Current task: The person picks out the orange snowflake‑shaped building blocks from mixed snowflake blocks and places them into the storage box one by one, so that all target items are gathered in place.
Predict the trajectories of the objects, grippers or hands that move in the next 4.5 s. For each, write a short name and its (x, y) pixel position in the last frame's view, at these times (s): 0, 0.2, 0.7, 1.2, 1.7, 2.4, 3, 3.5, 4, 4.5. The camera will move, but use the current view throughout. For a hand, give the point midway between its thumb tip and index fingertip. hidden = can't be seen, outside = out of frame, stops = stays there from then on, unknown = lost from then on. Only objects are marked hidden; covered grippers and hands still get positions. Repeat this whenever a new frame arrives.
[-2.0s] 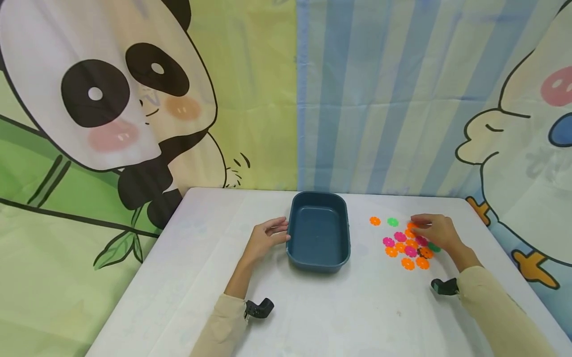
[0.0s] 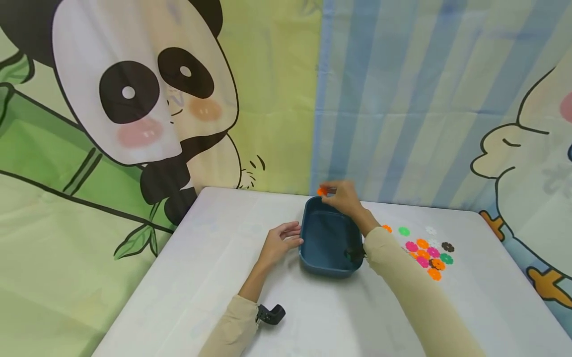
orange snowflake block: (323, 191) (319, 196) (315, 210) (314, 217) stops
right hand: (318, 193) (316, 198) (311, 210) (311, 217) (314, 202) (382, 215) (387, 230) (386, 230) (384, 232) (379, 226)

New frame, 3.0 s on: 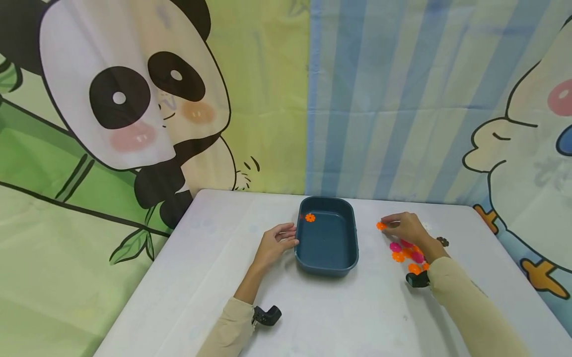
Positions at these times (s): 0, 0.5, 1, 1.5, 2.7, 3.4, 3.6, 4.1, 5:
orange snowflake block: (382, 226) (381, 226) (380, 227) (374, 221) (310, 215) (307, 226) stops
right hand: (381, 227) (381, 227) (378, 229) (373, 224) (310, 216) (307, 228) (307, 229) (307, 228) (329, 214)

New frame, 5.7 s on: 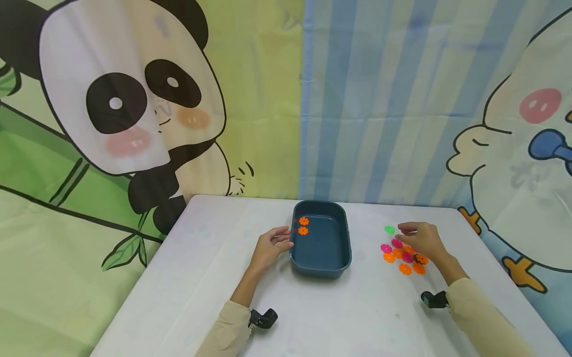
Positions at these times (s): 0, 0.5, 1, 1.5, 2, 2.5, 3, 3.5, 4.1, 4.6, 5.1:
orange snowflake block: (406, 239) (406, 239) (407, 239) (407, 239) (406, 237) (375, 218) (331, 224) (305, 232) (302, 240) stops
right hand: (396, 233) (404, 241) (406, 241) (403, 240) (402, 238) (374, 221) (330, 225) (304, 234) (300, 241) stops

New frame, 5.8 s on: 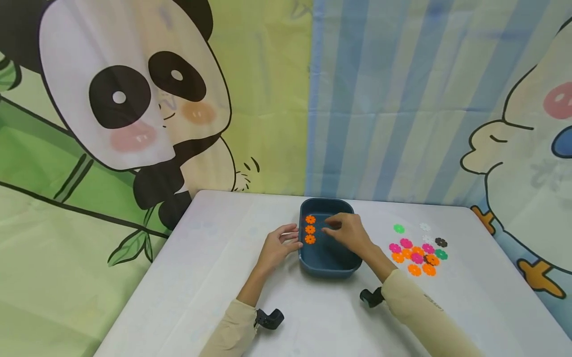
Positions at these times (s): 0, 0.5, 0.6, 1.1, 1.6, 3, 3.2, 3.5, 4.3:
orange snowflake block: (417, 251) (417, 251) (417, 251) (417, 251) (418, 250) (410, 239) (394, 232) (361, 227) (311, 243)
right hand: (323, 228) (373, 224) (382, 225) (417, 246) (420, 255) (409, 243) (393, 236) (361, 229) (308, 246)

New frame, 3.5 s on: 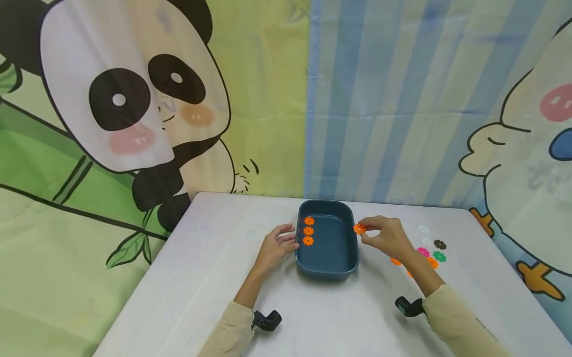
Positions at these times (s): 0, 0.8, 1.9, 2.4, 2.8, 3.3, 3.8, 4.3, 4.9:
orange snowflake block: (359, 229) (309, 245) (305, 253) stops
right hand: (359, 231) (307, 247) (304, 254) (305, 254) (307, 249) (358, 233) (413, 252) (429, 266) (430, 266)

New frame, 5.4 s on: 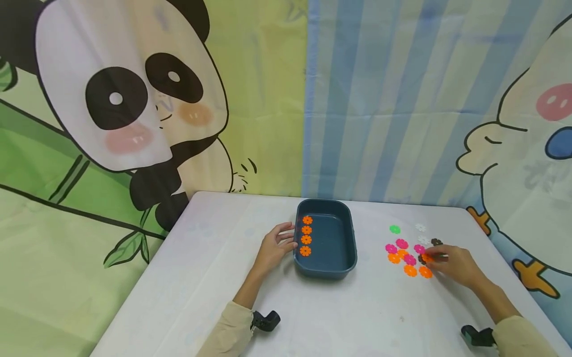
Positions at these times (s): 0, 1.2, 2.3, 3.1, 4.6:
orange snowflake block: (428, 258) (345, 235) (303, 259) stops
right hand: (425, 263) (343, 237) (301, 261) (302, 263) (373, 239)

